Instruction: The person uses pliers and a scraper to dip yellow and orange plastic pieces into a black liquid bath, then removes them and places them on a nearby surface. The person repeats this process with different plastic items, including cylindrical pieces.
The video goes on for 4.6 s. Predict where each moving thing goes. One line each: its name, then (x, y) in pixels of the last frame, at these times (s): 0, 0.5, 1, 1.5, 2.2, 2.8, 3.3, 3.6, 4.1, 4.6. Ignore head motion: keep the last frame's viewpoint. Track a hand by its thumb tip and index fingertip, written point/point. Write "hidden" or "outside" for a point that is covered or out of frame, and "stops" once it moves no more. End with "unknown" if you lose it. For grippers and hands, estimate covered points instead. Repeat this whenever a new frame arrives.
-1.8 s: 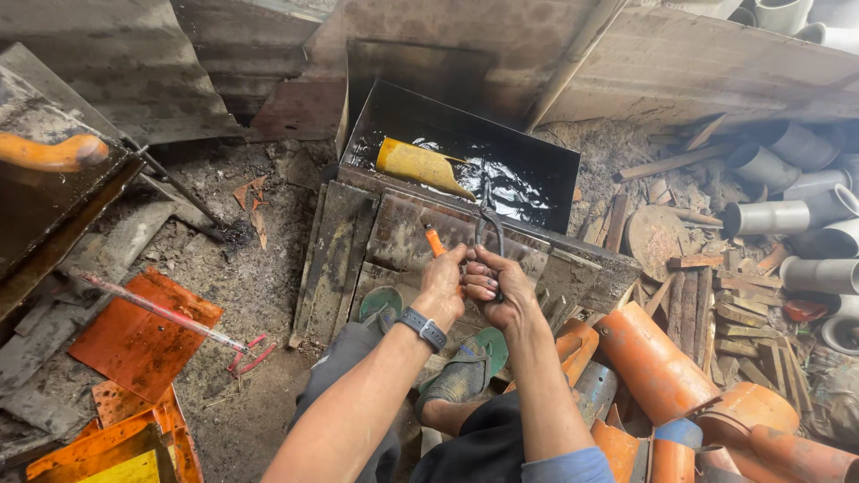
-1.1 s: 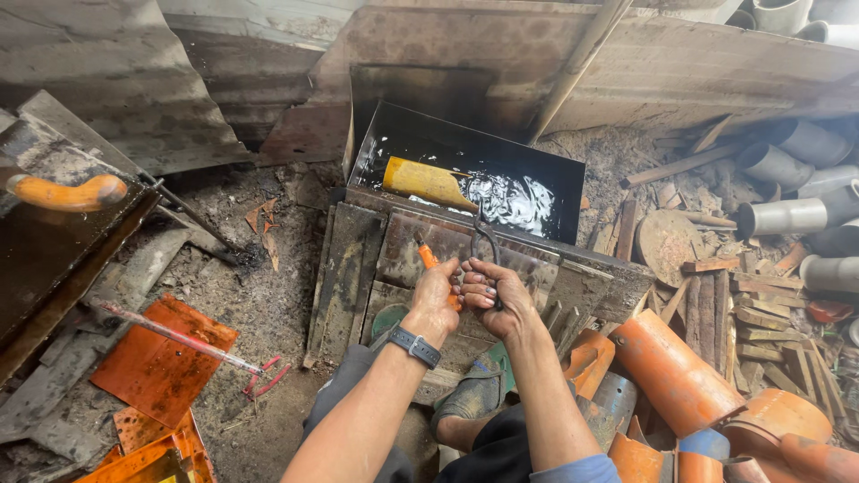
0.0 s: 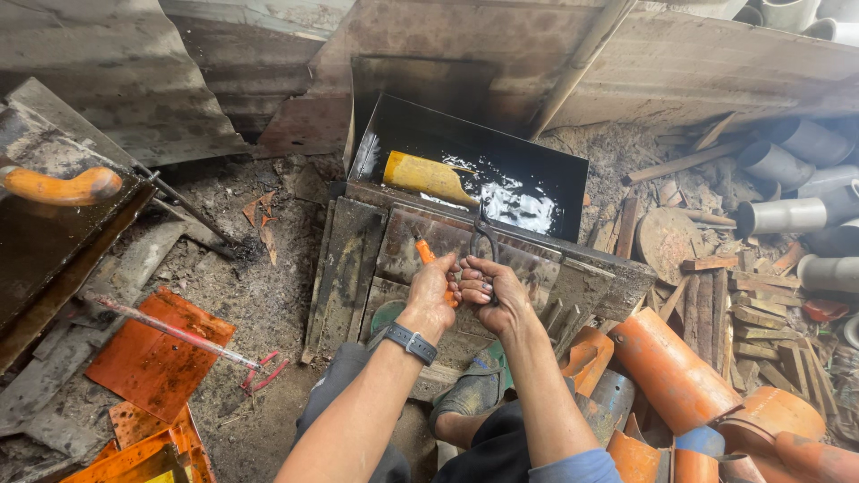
yellow plastic pipe piece: (425, 176) (425, 176) (425, 176) (425, 176) (405, 177) (417, 181) (410, 180) (412, 180) (411, 179) (405, 163)
orange-handled pliers: (425, 252) (426, 252) (426, 252) (425, 247) (419, 236) (420, 238) (415, 236) (414, 236) (410, 235) (405, 232)
black metal flat-jaw tongs: (482, 228) (482, 228) (481, 226) (464, 186) (444, 184) (433, 199) (446, 182) (444, 181) (445, 198) (442, 171)
left hand: (449, 252)/(451, 266) (448, 253)/(449, 266) (448, 255)/(450, 268) (449, 248)/(451, 262) (443, 236)/(446, 250) (444, 236)/(446, 249) (441, 234)/(442, 247) (438, 234)/(440, 247) (435, 233)/(437, 246) (428, 230)/(431, 242)
right hand: (472, 256)/(466, 263) (471, 257)/(465, 263) (473, 259)/(466, 266) (483, 233)/(478, 208) (459, 196)/(464, 198) (455, 210)/(461, 218) (463, 192)/(464, 193) (461, 196)/(463, 194) (459, 207)/(465, 214) (459, 190)/(460, 193)

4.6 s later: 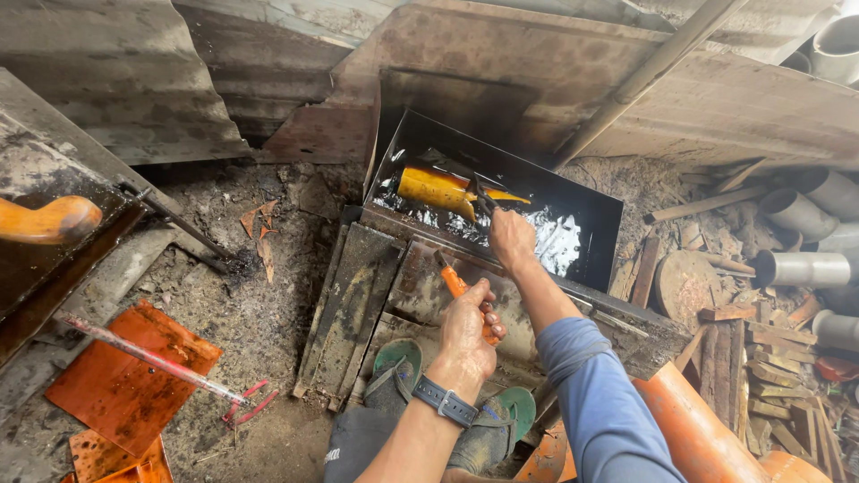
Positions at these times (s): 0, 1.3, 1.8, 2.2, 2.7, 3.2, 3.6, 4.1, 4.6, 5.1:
yellow plastic pipe piece: (446, 189) (445, 196) (450, 206) (443, 213) (442, 208) (434, 216) (464, 212) (448, 194) (476, 204) (445, 187)
black metal flat-jaw tongs: (483, 201) (476, 198) (482, 227) (491, 223) (474, 226) (470, 231) (472, 225) (468, 215) (467, 215) (488, 203)
right hand: (500, 224)/(500, 227) (491, 214)/(492, 218) (508, 254)/(506, 251) (512, 243)/(512, 245) (496, 248)/(497, 250) (491, 242)/(491, 247) (503, 246)/(504, 249) (489, 234)/(490, 239) (488, 232)/(487, 235) (510, 228)/(507, 229)

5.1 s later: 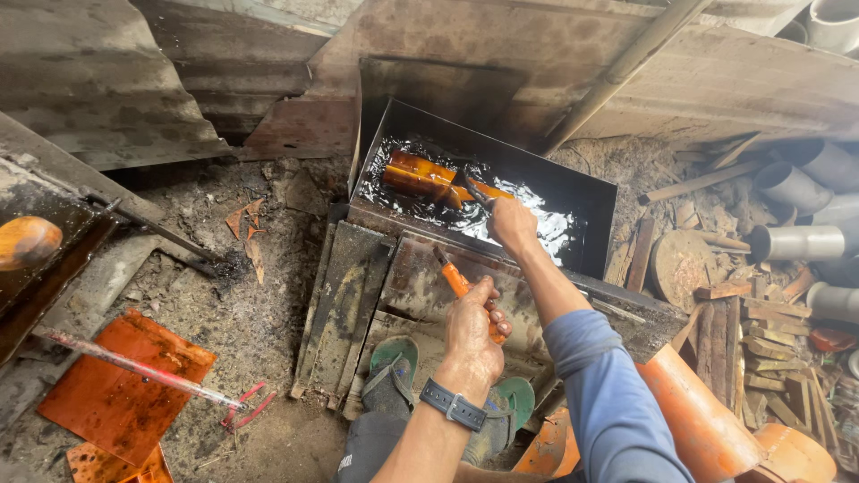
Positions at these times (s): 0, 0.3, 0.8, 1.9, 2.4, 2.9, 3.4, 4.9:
yellow plastic pipe piece: (434, 180) (425, 186) (424, 195) hidden (432, 183) (422, 182) (422, 188) (452, 198)
black metal flat-jaw tongs: (478, 193) (485, 204) (466, 208) (462, 216) (486, 195) (495, 207) (487, 209) (548, 150)
right hand: (501, 218)/(499, 219) (505, 223)/(505, 226) (496, 231)/(482, 221) (485, 228)/(484, 229) (505, 207)/(505, 212) (514, 230)/(510, 222) (509, 214)/(511, 216) (598, 203)/(586, 205)

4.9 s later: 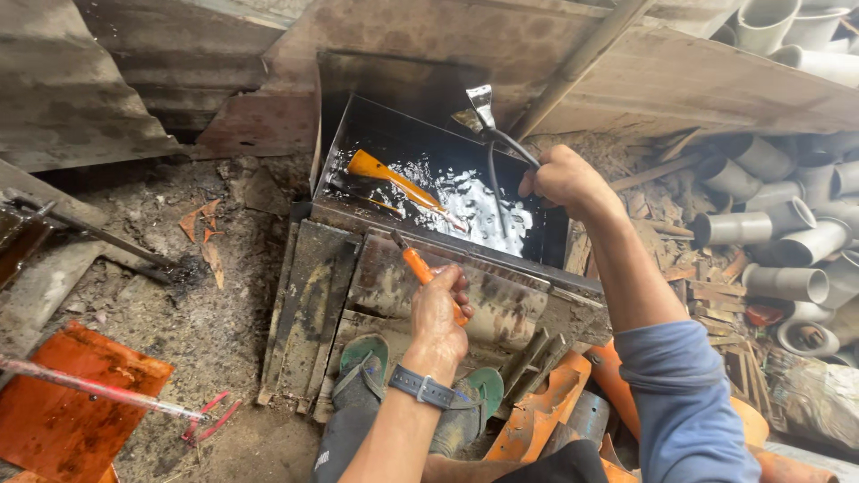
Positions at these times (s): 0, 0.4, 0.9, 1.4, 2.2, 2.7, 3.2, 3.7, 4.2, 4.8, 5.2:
yellow plastic pipe piece: (396, 184) (396, 184) (396, 184) (369, 175) (383, 177) (386, 187) (387, 189) (366, 187) (387, 189) (424, 164) (475, 165)
orange-handled pliers: (417, 264) (446, 263) (433, 269) (410, 264) (403, 269) (402, 269) (399, 272) (402, 274) (394, 275) (397, 275) (410, 273)
black metal flat-jaw tongs: (493, 137) (477, 178) (441, 198) (406, 194) (445, 171) (426, 207) (420, 213) (431, 199) (427, 210) (496, 164) (517, 161)
left hand: (453, 269)/(450, 272) (478, 283)/(475, 277) (474, 284)/(468, 277) (455, 284)/(448, 274) (448, 283)/(438, 278) (447, 282)/(437, 277) (444, 280)/(435, 275) (448, 280)/(437, 274) (439, 288)/(431, 280) (441, 283)/(433, 277) (450, 288)/(446, 276)
right hand: (542, 188)/(531, 190) (529, 234)/(515, 234) (475, 240)/(458, 237) (430, 211)/(433, 211) (487, 188)/(494, 190) (452, 212)/(461, 218) (430, 219)/(434, 221) (468, 215)/(468, 214) (452, 227)/(454, 229) (532, 208)/(524, 201) (536, 219)/(521, 215)

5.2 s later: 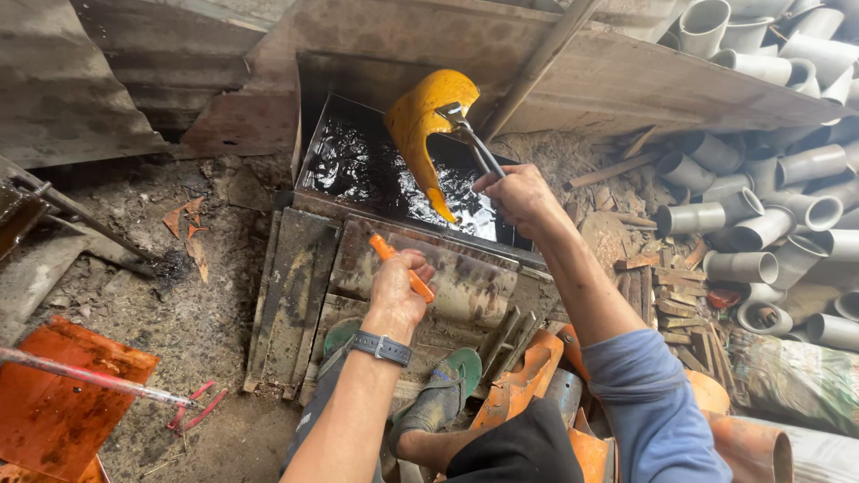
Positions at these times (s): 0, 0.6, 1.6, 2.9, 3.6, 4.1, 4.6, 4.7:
yellow plastic pipe piece: (424, 127) (423, 165) (456, 172) (418, 160) (408, 154) (408, 158) (401, 162) (399, 161)
orange-handled pliers: (383, 248) (410, 255) (441, 251) (368, 176) (375, 171) (363, 171) (360, 177) (358, 177)
black metal flat-jaw tongs: (474, 141) (475, 160) (498, 183) (497, 220) (487, 223) (484, 216) stops
left hand: (420, 261)/(417, 251) (432, 260)/(432, 255) (455, 265)/(465, 257) (389, 213)/(379, 185) (395, 212)/(384, 184) (387, 211)/(377, 183) (384, 213)/(370, 182) (383, 214)/(369, 181)
right hand: (493, 193)/(480, 190) (477, 209)/(468, 204) (498, 227)/(492, 221) (499, 267)/(495, 262) (490, 265)/(483, 261) stops

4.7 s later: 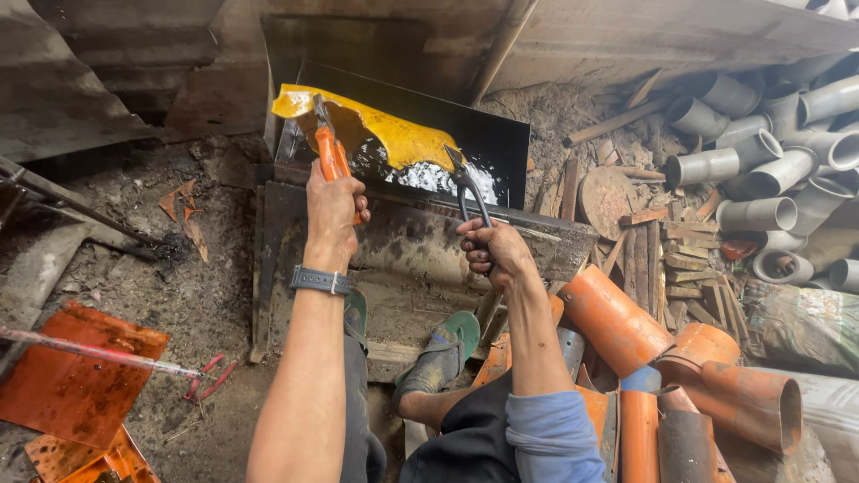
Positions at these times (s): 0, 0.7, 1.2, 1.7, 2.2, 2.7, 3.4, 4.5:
yellow plastic pipe piece: (372, 127) (308, 152) outside outside (39, 382) (45, 404) (40, 416) outside
orange-handled pliers: (329, 148) (239, 195) outside outside outside outside (220, 475) outside
black metal flat-jaw tongs: (464, 181) (428, 175) (39, 316) outside (216, 332) (176, 340) (158, 318) (131, 268)
left hand: (358, 185)/(342, 151) (283, 228)/(268, 202) outside outside outside outside (253, 474)/outside outside
right hand: (473, 235)/(465, 230) (454, 238)/(444, 233) (163, 359)/(148, 363) (121, 406)/(103, 412) (285, 354)/(280, 364) (253, 360)/(258, 350) (237, 322)/(236, 322) (211, 283)/(206, 290)

